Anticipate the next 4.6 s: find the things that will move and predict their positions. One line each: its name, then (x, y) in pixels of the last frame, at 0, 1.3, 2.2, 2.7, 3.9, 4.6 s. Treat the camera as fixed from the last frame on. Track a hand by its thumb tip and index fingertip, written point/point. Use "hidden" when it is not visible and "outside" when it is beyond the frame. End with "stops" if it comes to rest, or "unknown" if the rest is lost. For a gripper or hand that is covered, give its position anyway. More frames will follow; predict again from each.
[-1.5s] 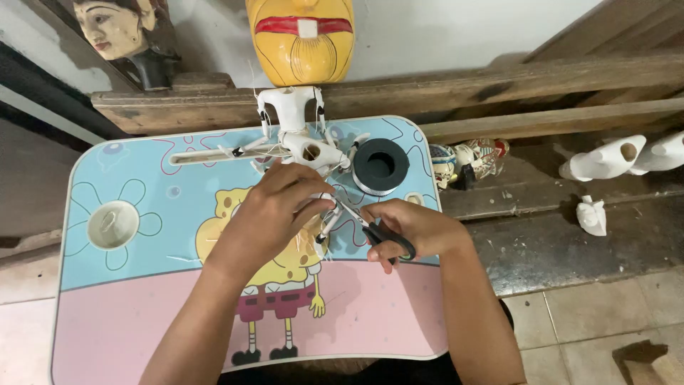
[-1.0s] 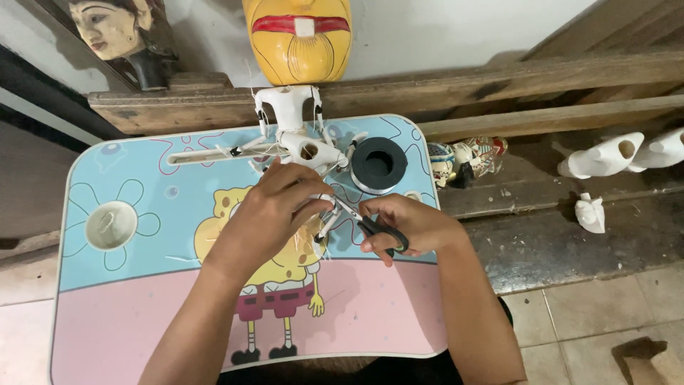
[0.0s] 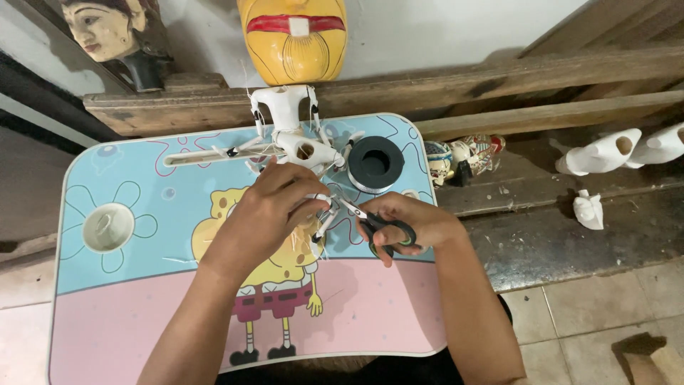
right hand: (376, 239)/(371, 237) (375, 233)/(366, 237) (366, 247)/(365, 237) (373, 246)/(366, 238) (365, 249)/(366, 238) (364, 250)/(365, 236)

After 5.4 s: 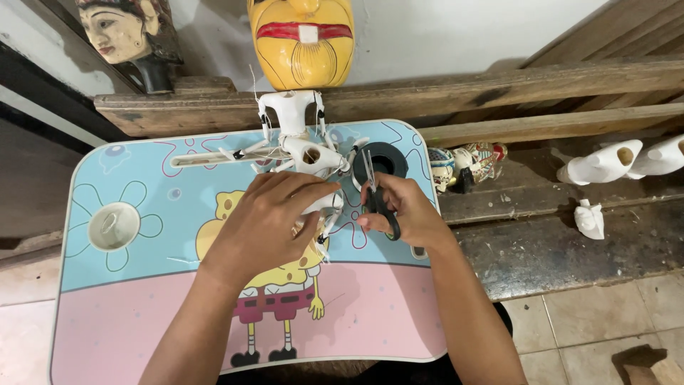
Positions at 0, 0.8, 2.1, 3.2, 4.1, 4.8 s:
black-handled scissors: (375, 198) (378, 193) (351, 209) (355, 206) stops
left hand: (314, 214)/(335, 192) (314, 225)/(335, 200) (288, 256)/(283, 245) (278, 246)/(282, 245) (279, 242)/(283, 240) (282, 239)/(283, 240)
right hand: (360, 220)/(363, 201) (360, 215)/(364, 199) (334, 219)/(336, 188) (337, 208)/(337, 189) (336, 208)/(336, 188) (335, 216)/(338, 184)

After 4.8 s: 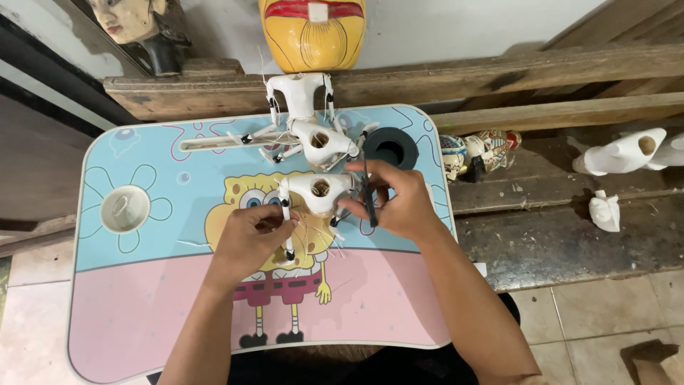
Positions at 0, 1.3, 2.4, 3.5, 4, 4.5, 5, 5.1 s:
black-handled scissors: (368, 192) (326, 247) (325, 240) (324, 237) stops
right hand: (345, 203)/(349, 169) (318, 234)/(327, 269) (321, 222)/(326, 259) (319, 220)/(330, 252) (325, 209)/(326, 260) (324, 208)/(325, 253) (320, 212)/(324, 251) (319, 212)/(325, 251)

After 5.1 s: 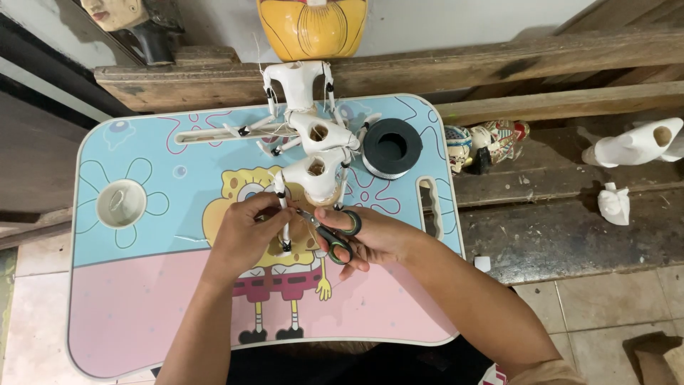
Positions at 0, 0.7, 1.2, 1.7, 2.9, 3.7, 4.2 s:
black-handled scissors: (324, 228) (323, 227) (325, 228) (326, 228) (378, 208) (377, 180) (374, 182)
left hand: (289, 216)/(290, 212) (287, 213)/(291, 212) (287, 212)/(291, 215) (291, 210)/(293, 213) (275, 209)/(290, 207) (277, 210)/(284, 190) (274, 205)/(274, 175)
right hand: (320, 206)/(326, 246) (319, 209)/(326, 244) (317, 210)/(327, 246) (317, 212)/(325, 248) (349, 246)/(351, 220) (344, 175)/(372, 141) (345, 171)/(365, 147)

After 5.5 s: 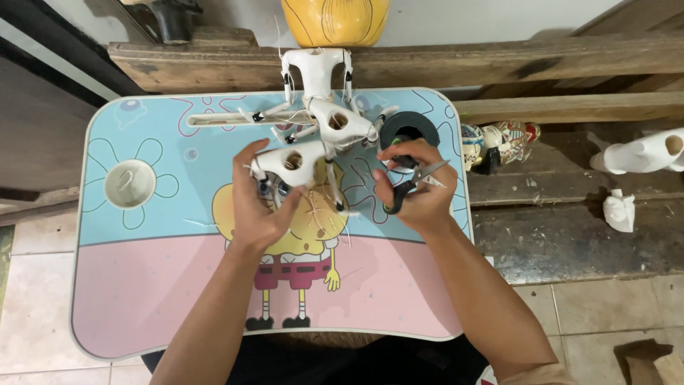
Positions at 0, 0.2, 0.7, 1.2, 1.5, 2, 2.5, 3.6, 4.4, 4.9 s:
black-handled scissors: (409, 181) (409, 180) (405, 178) (374, 187) (336, 196) (343, 189) (353, 182) (355, 186) (347, 194) (344, 211)
white puppet torso with arms: (292, 165) (276, 155) (278, 158) (272, 160) stops
left hand: (301, 189)/(265, 141) (293, 177)/(250, 136) (290, 182)/(243, 130) (261, 198)/(211, 138) (261, 222)/(279, 215) (303, 229)/(317, 226) (308, 209)/(329, 208) (321, 194)/(332, 195) (326, 210)/(327, 206) (326, 224)/(332, 215)
right hand: (370, 168)/(393, 152) (371, 166)/(392, 152) (366, 167)/(385, 154) (352, 175)/(364, 166) (333, 195)/(333, 181) (344, 193)/(340, 179) (352, 189)/(349, 170) (338, 193)/(350, 169) (337, 197)/(340, 175) (335, 227)/(315, 187)

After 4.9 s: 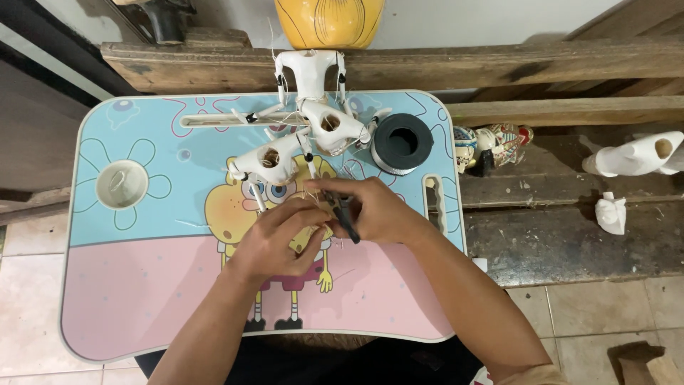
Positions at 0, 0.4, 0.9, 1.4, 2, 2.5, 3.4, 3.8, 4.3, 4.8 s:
left hand: (322, 225)/(328, 216) (308, 226)/(320, 216) (295, 204)/(309, 194) (306, 200)/(312, 197) (299, 186)/(296, 187) stops
right hand: (331, 228)/(311, 188) (331, 224)/(317, 194) (329, 228)/(321, 199) (328, 234)/(318, 203) (339, 236)/(344, 229) (337, 244)/(349, 244) (330, 238)/(339, 241) (330, 236)/(344, 238) (330, 233)/(348, 236) (330, 240)/(347, 240)

